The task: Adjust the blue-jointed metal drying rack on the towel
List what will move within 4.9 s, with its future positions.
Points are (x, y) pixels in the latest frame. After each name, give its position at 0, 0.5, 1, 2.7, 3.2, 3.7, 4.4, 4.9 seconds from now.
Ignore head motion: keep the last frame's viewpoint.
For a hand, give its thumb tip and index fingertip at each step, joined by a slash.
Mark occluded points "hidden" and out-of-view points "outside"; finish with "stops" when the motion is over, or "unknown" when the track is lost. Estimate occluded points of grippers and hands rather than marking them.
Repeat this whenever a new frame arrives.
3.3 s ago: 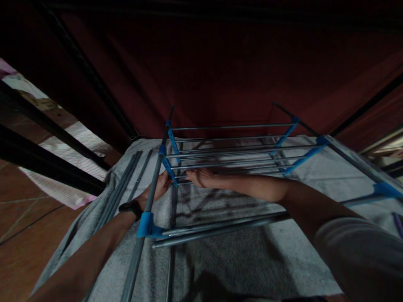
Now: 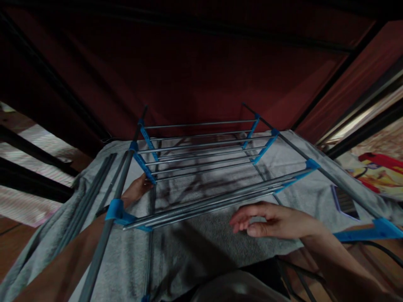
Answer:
metal drying rack with blue joints: (208, 172) (205, 171) (206, 168) hidden (207, 169) (211, 167) stops
right hand: (245, 237)/(229, 230) (242, 162)/(236, 164) (187, 174)/(183, 171) (285, 132)/(283, 131) (271, 134)/(269, 134) stops

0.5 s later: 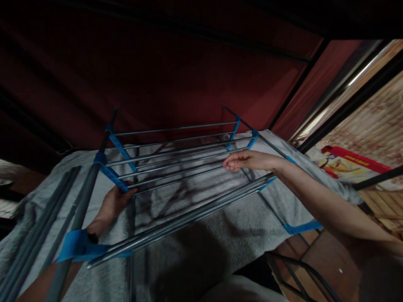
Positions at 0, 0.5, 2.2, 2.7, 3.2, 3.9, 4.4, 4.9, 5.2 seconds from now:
metal drying rack with blue joints: (192, 176) (193, 174) hidden (194, 174) (198, 172) (198, 168) (200, 170) (198, 173) (198, 175)
right hand: (228, 165)/(223, 167) (172, 182)/(167, 179) (266, 133)/(264, 131) (254, 135)/(252, 135) (253, 134)/(253, 132) (256, 133)/(254, 132) (253, 133)/(252, 132) (253, 131)/(253, 127) (240, 160)/(232, 151)

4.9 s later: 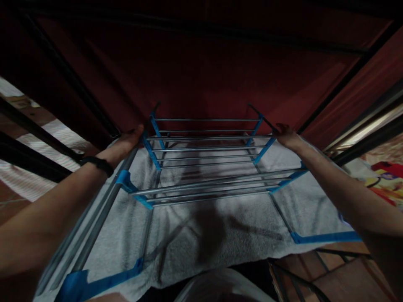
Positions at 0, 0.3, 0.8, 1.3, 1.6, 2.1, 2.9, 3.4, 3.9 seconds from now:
metal drying rack with blue joints: (209, 166) (210, 168) (210, 170) (210, 170) (210, 169) (211, 170) (212, 168) (218, 168) (217, 167)
left hand: (146, 125)/(148, 139) (138, 141)/(141, 142) (119, 168)/(138, 171) (132, 171)/(142, 174) (132, 172)/(141, 175) (132, 172)/(139, 176) (134, 166)/(134, 176) unknown
right hand: (272, 132)/(274, 127) (249, 157)/(243, 148) (209, 190)/(202, 181) (194, 190)/(183, 184) (188, 184)/(179, 178) (179, 185)/(183, 182) (179, 185)/(181, 179) (176, 183)/(179, 180) (173, 185)/(176, 178)

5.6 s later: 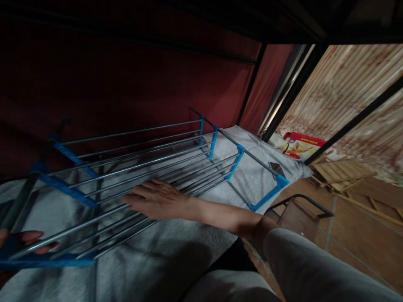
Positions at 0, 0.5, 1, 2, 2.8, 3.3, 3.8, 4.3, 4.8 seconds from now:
metal drying rack with blue joints: (167, 176) (170, 174) (173, 172) (179, 169) (178, 170) (178, 170) (179, 170) (172, 177) (166, 178)
right hand: (133, 209)/(128, 204) (233, 180)/(228, 177) (240, 163)/(239, 154) (237, 157)/(234, 153) stops

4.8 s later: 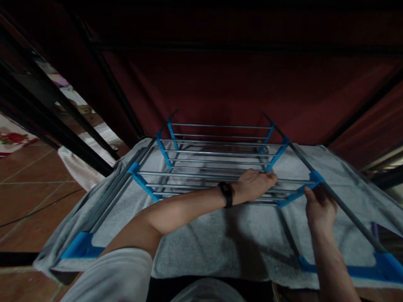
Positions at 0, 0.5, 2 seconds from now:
metal drying rack with blue joints: (219, 169) (219, 169) (211, 172)
left hand: (269, 183)/(271, 184) (253, 182)/(260, 183) (138, 160)/(146, 167)

